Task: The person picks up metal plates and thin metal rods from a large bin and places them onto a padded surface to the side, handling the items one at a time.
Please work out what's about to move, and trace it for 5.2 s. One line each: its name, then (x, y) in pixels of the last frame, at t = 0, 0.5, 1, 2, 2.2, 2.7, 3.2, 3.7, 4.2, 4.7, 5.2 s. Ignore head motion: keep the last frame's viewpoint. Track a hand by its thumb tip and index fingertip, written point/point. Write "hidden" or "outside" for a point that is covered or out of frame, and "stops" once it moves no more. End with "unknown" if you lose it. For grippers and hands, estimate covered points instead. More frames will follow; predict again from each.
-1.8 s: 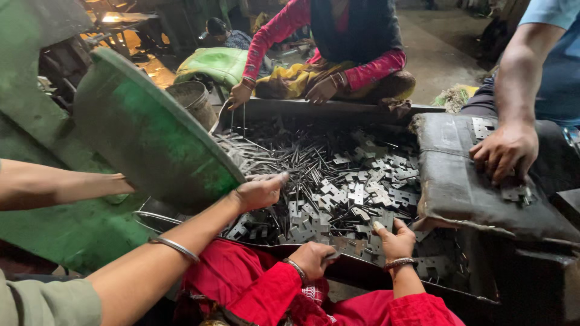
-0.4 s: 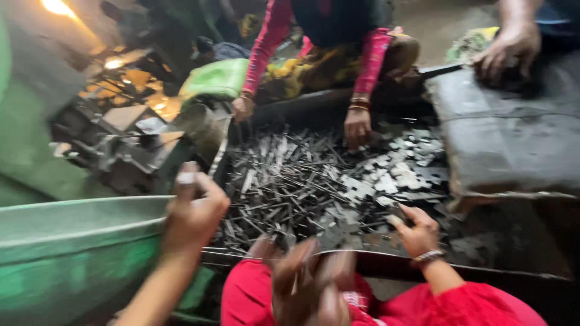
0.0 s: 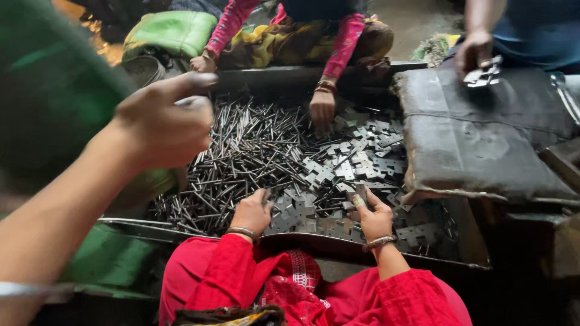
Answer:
notched metal hinge plate: (359, 196) (357, 195) (347, 197) (489, 123) (483, 142) (496, 141) hidden hidden hidden hidden hidden
shiny metal hinge plate: (270, 199) (290, 211) (258, 203) hidden hidden hidden hidden hidden hidden hidden hidden
notched metal hinge plate: hidden hidden hidden hidden hidden (239, 186) (339, 199) (343, 208) (321, 195) (320, 193) (490, 117)
notched metal hinge plate: hidden hidden hidden hidden hidden (284, 214) (284, 214) (284, 214) (296, 214) (327, 197) (366, 173)
left hand: (272, 200)/(267, 191) (280, 215)/(286, 211) (257, 188)/(259, 187) (299, 233)/(300, 210) (295, 239)/(300, 210) (235, 183)/(244, 182) (275, 202)/(278, 199) (280, 206)/(282, 203) (300, 201)/(306, 193) (301, 205)/(289, 204) (299, 197)/(281, 188)
right hand: (356, 199)/(360, 186) (356, 201)/(356, 189) (348, 204)/(352, 188) (494, 124)/(502, 102) (446, 146)/(440, 138) (362, 211)/(363, 203) (361, 195)/(358, 181) (349, 217)/(349, 200) (343, 212)/(342, 194) (347, 205)/(343, 190) (505, 140)/(513, 110)

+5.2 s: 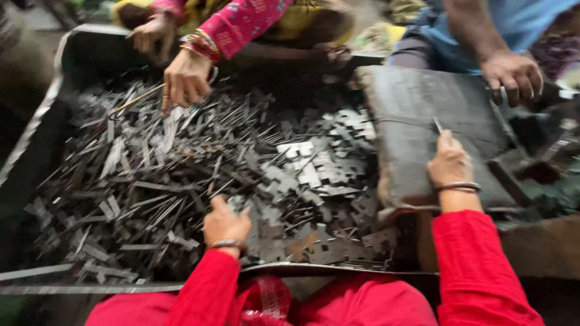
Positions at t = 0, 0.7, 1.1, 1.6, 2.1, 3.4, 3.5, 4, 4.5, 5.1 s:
notched metal hinge plate: (440, 131) (429, 148) (429, 148) (429, 148) (429, 148) hidden hidden hidden hidden hidden
notched metal hinge plate: (338, 190) (417, 146) (417, 146) (417, 146) hidden hidden hidden hidden hidden hidden
notched metal hinge plate: hidden (225, 201) (160, 198) (260, 227) (327, 209) (434, 142) stops
notched metal hinge plate: hidden hidden hidden hidden hidden (260, 239) (256, 237) (199, 180) (251, 181) (280, 219)
notched metal hinge plate: hidden hidden hidden hidden hidden (277, 181) (275, 180) (281, 182) (322, 194) (281, 231)
left hand: (245, 209)/(222, 199) (221, 201)/(224, 196) (180, 193)/(184, 178) (247, 231)/(246, 218) (243, 209)/(243, 205) (257, 231)/(263, 219) (251, 226)/(255, 220) (206, 158)/(199, 144) (250, 184)/(251, 183) (252, 212)/(279, 209)
right hand: (443, 150)/(451, 124) (272, 254)/(248, 211) (279, 241)/(251, 216) (283, 233)/(281, 220) (333, 202)/(329, 186) (286, 176)/(291, 154) (277, 181)/(284, 159) (291, 185)/(289, 174) (333, 191)/(328, 182) (292, 246)/(286, 218)

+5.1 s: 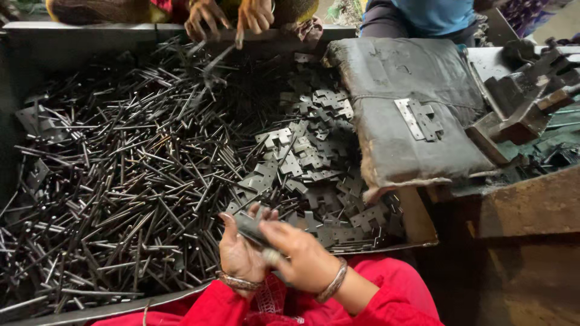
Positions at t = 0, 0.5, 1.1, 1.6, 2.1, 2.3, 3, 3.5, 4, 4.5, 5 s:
notched metal hinge plate: (252, 228) (405, 111) (407, 131) (407, 131) (407, 131) hidden hidden hidden hidden hidden hidden
left hand: (227, 216)/(256, 209) (248, 227)/(249, 211) (235, 239)/(224, 217) (238, 243)/(229, 222) (238, 245)/(230, 224) (237, 245)/(230, 225) (235, 247)/(229, 226) (233, 248)/(227, 228) (230, 239)/(226, 219) (196, 256)/(187, 236) (185, 254)/(168, 239)
right hand: (271, 249)/(262, 221) (395, 138)/(397, 113) (319, 235)/(309, 193) (316, 257)/(297, 230) (312, 253)/(293, 226) (312, 254)/(294, 223) (312, 249)/(291, 227) (305, 262)/(289, 233) (290, 224)/(281, 200) (263, 206)/(254, 191) (271, 190)/(268, 173)

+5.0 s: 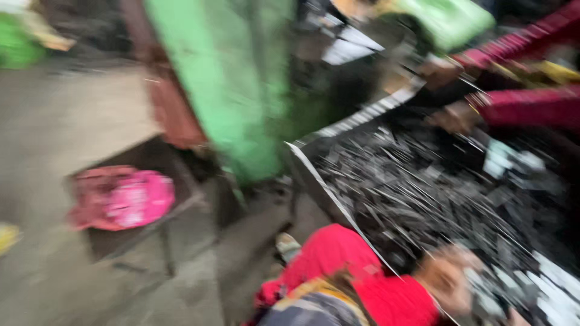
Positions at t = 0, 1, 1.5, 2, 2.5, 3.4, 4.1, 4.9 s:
U-shaped metal tongs: (322, 183) (307, 177) (346, 170) (418, 213) (512, 290) (508, 323) outside (505, 315)
left hand: (421, 272)/(431, 255) (293, 177)/(297, 175) (333, 168)/(334, 173) (391, 205)/(393, 206) outside (418, 240)/(425, 232) (353, 210)/(356, 204) (357, 203)/(359, 193)
right hand: (484, 319)/(503, 307) outside outside (446, 320)/(496, 297) outside outside/(530, 315) outside outside/(535, 308)

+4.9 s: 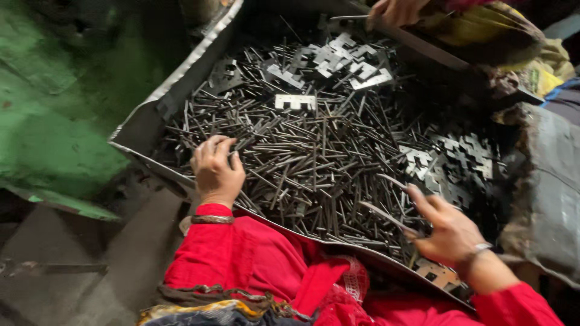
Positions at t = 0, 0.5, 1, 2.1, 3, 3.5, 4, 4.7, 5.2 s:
U-shaped metal tongs: (399, 210) (286, 166) (324, 181) (229, 151) (379, 173) (259, 149) (319, 161) (381, 171) (273, 163)
left hand: (236, 155)/(233, 141) (227, 151)/(227, 136) (231, 152)/(229, 137) (213, 149)/(201, 134) (218, 150)/(206, 135) (227, 151)/(221, 135) (226, 152)/(218, 135) (219, 155)/(213, 141) (211, 157)/(205, 139)
right hand: (410, 236)/(414, 184) (289, 182)/(286, 136) (359, 204)/(342, 164) (241, 171)/(224, 141) (406, 208)/(390, 162) (281, 164)/(269, 133) (365, 171)/(342, 141) (400, 211)/(405, 163) (313, 177)/(295, 149)

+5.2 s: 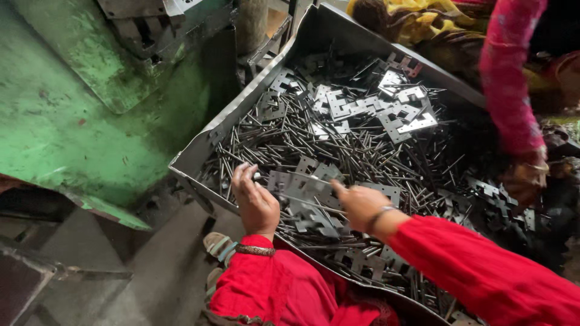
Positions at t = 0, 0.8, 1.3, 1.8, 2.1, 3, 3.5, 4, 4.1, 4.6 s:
U-shaped metal tongs: (313, 192) (438, 248) (496, 250) (365, 169) (285, 118) (359, 193) (307, 132) (303, 155) (305, 154) (414, 206)
left hand: (257, 183)/(253, 166) (279, 219)/(282, 218) (399, 233)/(390, 205) (228, 158)/(227, 138) (219, 152)/(217, 134) (224, 152)/(218, 135) (225, 151)/(221, 135) (222, 155)/(220, 138) stops
right hand: (353, 210)/(335, 179) (468, 304)/(474, 256) (481, 313)/(507, 278) (377, 211)/(392, 170) (294, 139)/(312, 120) (402, 218)/(380, 180) (331, 156)/(328, 128) (339, 170)/(323, 140) (346, 178)/(332, 146) (451, 243)/(428, 201)

